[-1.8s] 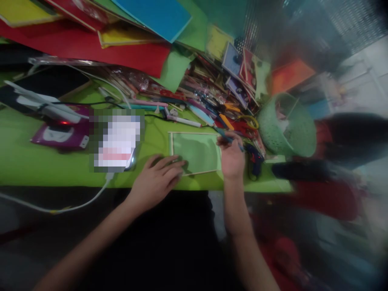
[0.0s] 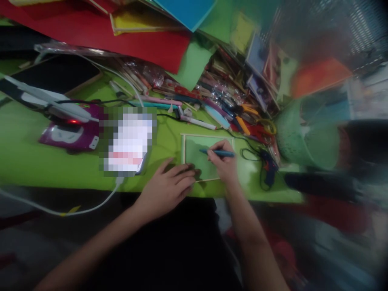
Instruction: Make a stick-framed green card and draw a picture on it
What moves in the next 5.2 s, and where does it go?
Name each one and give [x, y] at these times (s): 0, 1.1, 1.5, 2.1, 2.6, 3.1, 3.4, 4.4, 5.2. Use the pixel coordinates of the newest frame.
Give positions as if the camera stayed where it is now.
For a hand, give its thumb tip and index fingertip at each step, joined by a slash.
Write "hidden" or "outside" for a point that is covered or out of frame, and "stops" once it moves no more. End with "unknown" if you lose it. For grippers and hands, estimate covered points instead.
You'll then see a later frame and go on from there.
blue pen: [218, 152] [226, 152] [228, 162] [214, 165] [209, 168] [212, 113] [208, 104] [212, 119] [212, 119]
pink-purple pen: hidden hidden hidden hidden hidden hidden hidden [225, 115] [237, 149]
left hand: [192, 184]/[196, 182] [191, 181]/[195, 178] [186, 160]/[193, 155] [190, 169]/[195, 165] [190, 171]/[193, 170] [187, 168]/[193, 152] [188, 168]/[194, 155] [188, 168]/[195, 159] [221, 162]/[225, 150]
right hand: [208, 151]/[212, 151] [216, 149]/[219, 150] [223, 161]/[223, 159] [203, 164]/[205, 165] [199, 166]/[202, 168] [202, 116]/[200, 112] [205, 107]/[199, 100] [223, 119]/[222, 113] [232, 159]/[223, 150]

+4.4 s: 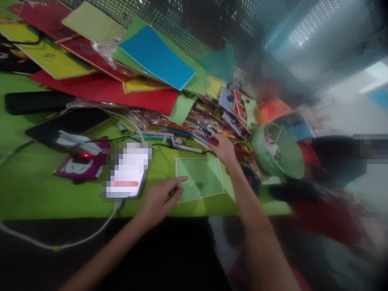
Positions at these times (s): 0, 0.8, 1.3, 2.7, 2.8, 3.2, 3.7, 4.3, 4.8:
pink-purple pen: [210, 141] [218, 166] [219, 185] [206, 173] stops
left hand: [181, 188]/[187, 179] [207, 178]/[210, 168] [207, 196]/[199, 205] [191, 199]/[192, 197] stops
right hand: [208, 144]/[207, 139] [214, 174]/[208, 168] [214, 184]/[211, 184] [199, 170]/[202, 172] stops

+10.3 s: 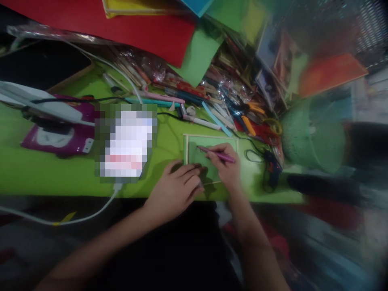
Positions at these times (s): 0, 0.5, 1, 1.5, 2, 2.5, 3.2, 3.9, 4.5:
pink-purple pen: [217, 154] [221, 154] [224, 155] [226, 157] [226, 159] [224, 160] [219, 160] [217, 158] [226, 154]
right hand: [208, 152]/[211, 150] [212, 150]/[215, 150] [217, 150]/[219, 152] [219, 153]/[221, 156] [218, 155]/[221, 158] [216, 156]/[218, 159] [211, 155]/[214, 158] [209, 154]/[213, 156] [218, 152]/[220, 150]

